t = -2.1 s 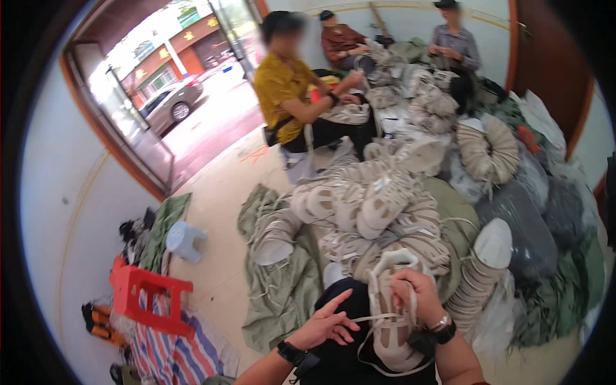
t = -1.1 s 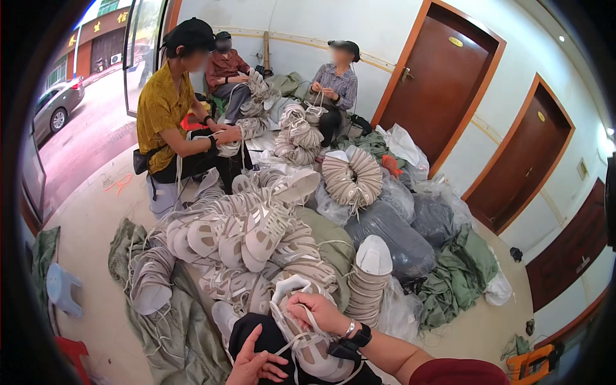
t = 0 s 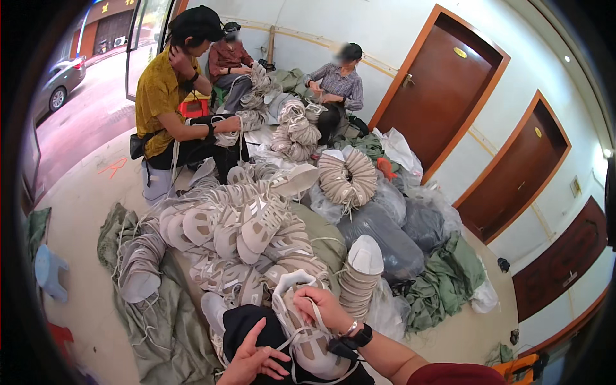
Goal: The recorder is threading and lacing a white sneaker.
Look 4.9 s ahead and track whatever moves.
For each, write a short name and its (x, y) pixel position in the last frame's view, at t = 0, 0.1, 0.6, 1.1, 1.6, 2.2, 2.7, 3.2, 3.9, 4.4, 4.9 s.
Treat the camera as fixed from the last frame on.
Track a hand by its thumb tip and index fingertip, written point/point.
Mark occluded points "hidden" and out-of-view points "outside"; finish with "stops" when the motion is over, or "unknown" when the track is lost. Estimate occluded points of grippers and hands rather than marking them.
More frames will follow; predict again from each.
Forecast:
left hand: (270, 349)/(262, 322) (267, 346)/(258, 321) (262, 344)/(252, 321) (260, 343)/(250, 320) (255, 343)/(246, 321) (252, 344)/(243, 321) stops

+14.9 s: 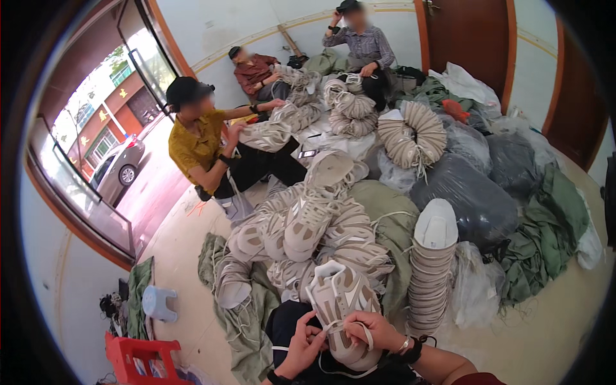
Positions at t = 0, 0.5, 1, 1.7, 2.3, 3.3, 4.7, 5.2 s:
beige and white sneaker upper: (344, 314) (341, 315) (337, 316) (333, 313) (326, 317) (334, 316) stops
flat off-white shoelace: (338, 324) (334, 324) (328, 328) (328, 324) (321, 328) (327, 325) stops
left hand: (321, 333)/(315, 314) (320, 334)/(310, 314) (294, 348)/(289, 358) (288, 345)/(290, 352) (288, 349)/(291, 352) (292, 344)/(294, 349) stops
right hand: (348, 325)/(345, 330) (341, 325)/(339, 329) (325, 318)/(328, 322) (320, 302)/(321, 305) (316, 303)/(317, 308) (322, 303)/(324, 307) stops

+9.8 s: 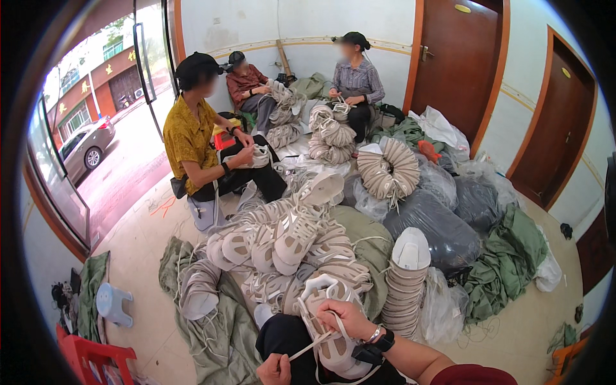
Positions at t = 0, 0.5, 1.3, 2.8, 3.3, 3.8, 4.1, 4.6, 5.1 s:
left hand: (285, 357)/(285, 362) (285, 356)/(286, 361) (284, 355)/(282, 361) (285, 357)/(285, 362) (285, 355)/(285, 360) (279, 363)/(277, 366) (275, 359)/(270, 363) (266, 343)/(263, 340) (329, 331)/(328, 327)
right hand: (320, 314)/(319, 317) (320, 314)/(319, 318) (320, 314)/(319, 317) (320, 315)/(319, 317) (319, 312)/(318, 315) (324, 320)/(323, 325) (347, 341)/(345, 343) (350, 353)/(351, 354) (348, 328)/(352, 326)

